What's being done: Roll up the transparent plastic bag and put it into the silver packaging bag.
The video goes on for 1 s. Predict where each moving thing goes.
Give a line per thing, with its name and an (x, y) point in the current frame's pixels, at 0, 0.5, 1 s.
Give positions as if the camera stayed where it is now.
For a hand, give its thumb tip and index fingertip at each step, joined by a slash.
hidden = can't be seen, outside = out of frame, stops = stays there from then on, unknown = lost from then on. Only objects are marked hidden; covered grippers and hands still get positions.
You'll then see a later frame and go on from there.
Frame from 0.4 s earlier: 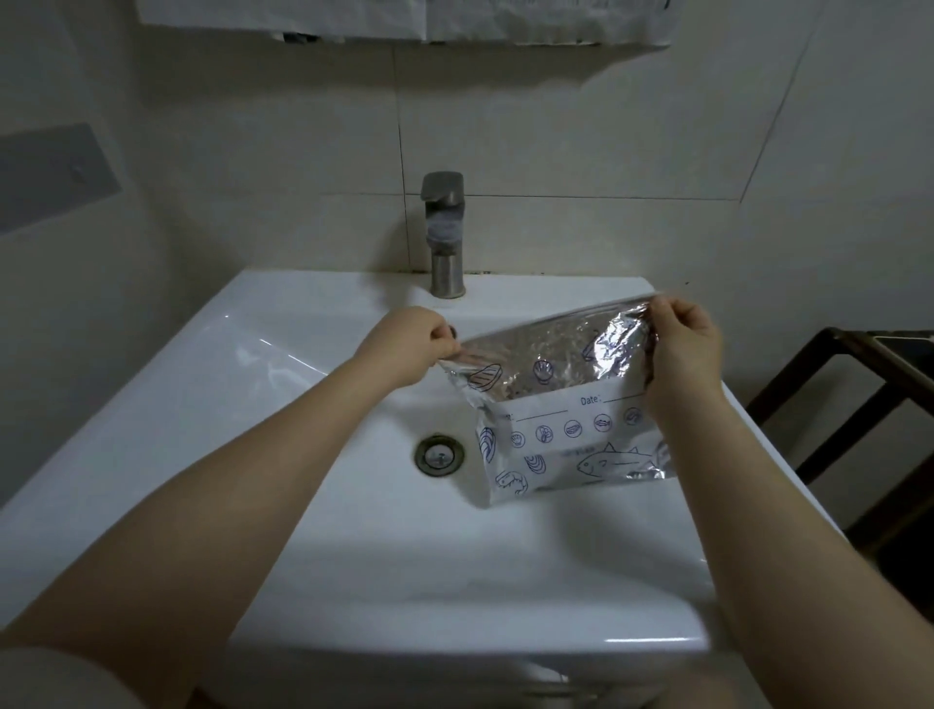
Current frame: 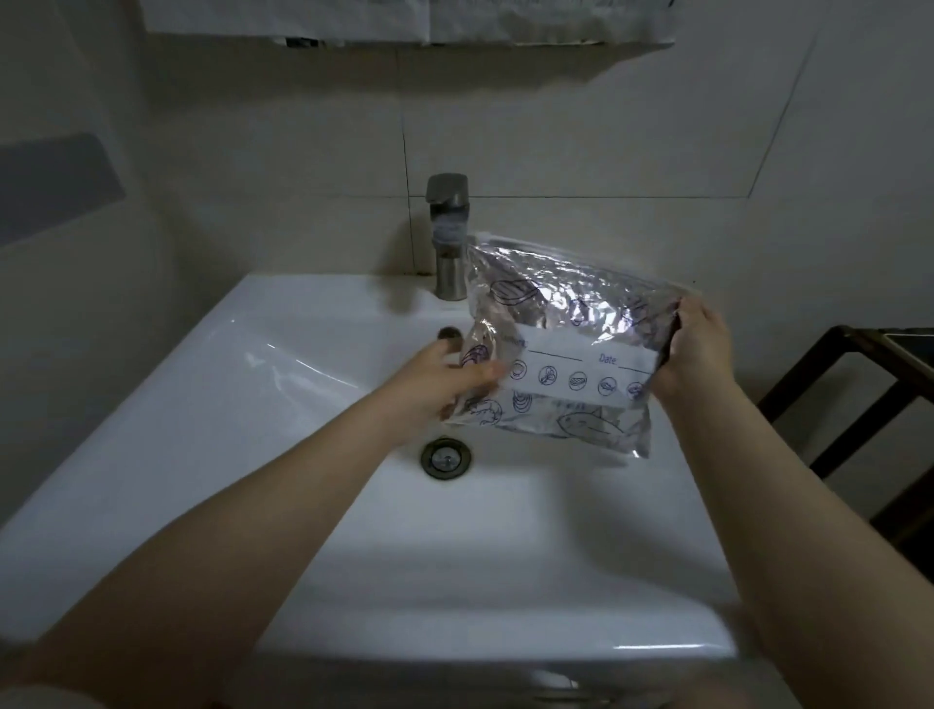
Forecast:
silver zip packaging bag with printed label: (566, 351) (590, 247) (555, 233)
left hand: (509, 363)/(486, 355) (537, 262)/(528, 269) (536, 274)/(500, 235)
right hand: (679, 299)/(661, 295) (606, 280)/(641, 255) (564, 253)/(605, 222)

